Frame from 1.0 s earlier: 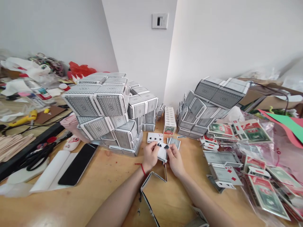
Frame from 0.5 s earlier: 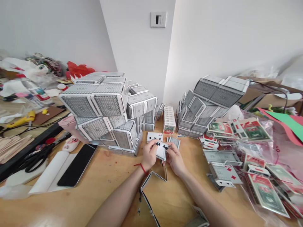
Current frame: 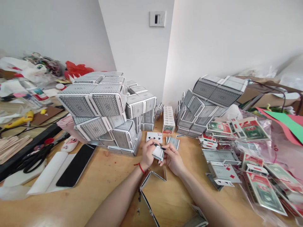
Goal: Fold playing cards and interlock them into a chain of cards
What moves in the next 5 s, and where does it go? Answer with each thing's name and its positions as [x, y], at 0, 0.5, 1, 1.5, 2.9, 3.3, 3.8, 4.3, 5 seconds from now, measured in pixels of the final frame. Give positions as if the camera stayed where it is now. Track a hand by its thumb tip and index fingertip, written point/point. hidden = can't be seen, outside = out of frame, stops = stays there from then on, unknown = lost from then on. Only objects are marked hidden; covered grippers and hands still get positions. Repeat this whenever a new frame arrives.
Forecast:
folded spade playing cards: [159, 153] [160, 157] [160, 150] [160, 155] [165, 149] [165, 147] [168, 144] [167, 147] [165, 148]
left hand: [156, 146]/[159, 148] [160, 148]/[161, 151] [164, 148]/[164, 146] [161, 145]/[164, 148] [161, 146]/[165, 139] [156, 143]/[159, 138] [164, 149]/[163, 148] [164, 156]/[163, 157] [163, 156]/[162, 158]
right hand: [165, 150]/[165, 149] [163, 152]/[159, 159] [162, 150]/[159, 152] [162, 151]/[158, 153] [166, 150]/[166, 150] [169, 146]/[166, 146] [174, 143]/[172, 140] [171, 144]/[169, 141] [168, 147]/[168, 141]

